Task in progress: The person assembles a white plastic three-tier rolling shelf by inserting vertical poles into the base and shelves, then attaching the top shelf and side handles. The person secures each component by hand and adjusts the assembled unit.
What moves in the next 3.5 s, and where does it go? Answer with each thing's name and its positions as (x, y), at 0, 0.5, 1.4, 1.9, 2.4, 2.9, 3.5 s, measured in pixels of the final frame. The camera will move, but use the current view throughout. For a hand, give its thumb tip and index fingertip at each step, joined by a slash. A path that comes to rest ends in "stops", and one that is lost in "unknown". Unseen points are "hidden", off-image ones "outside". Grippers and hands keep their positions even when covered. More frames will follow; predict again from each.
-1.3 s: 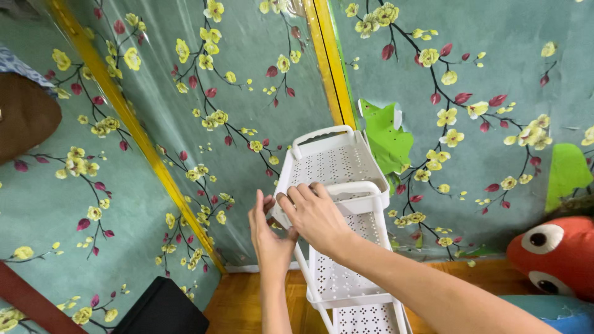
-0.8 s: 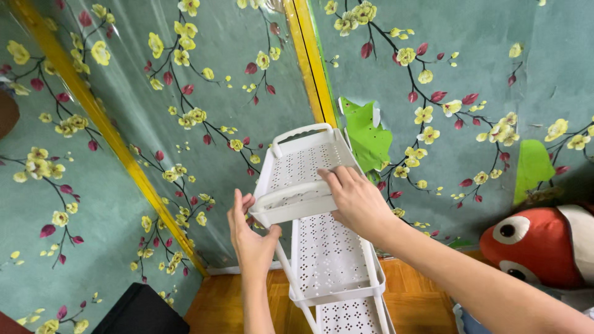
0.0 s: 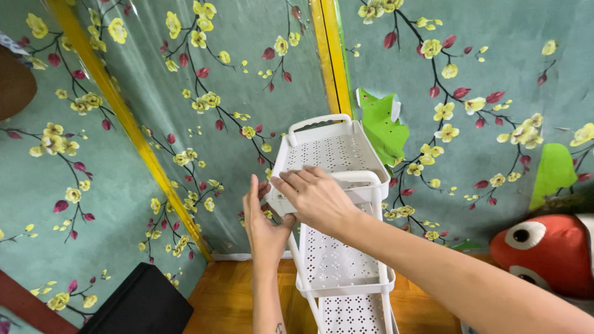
white three-tier rolling shelf: (336, 234) (336, 236) (336, 237) (322, 248) (275, 243) (264, 249) (264, 249)
left hand: (289, 216)/(253, 174) (289, 216)/(254, 175) (289, 221)/(267, 182) (296, 215)/(263, 207) (198, 243)/(194, 218) (196, 247)/(144, 225) (224, 300)/(182, 261)
right hand: (296, 209)/(277, 172) (351, 209)/(334, 166) (349, 204)/(350, 167) (338, 232)/(321, 207) (332, 189)/(319, 155) (329, 263)/(303, 227) (333, 241)/(313, 193)

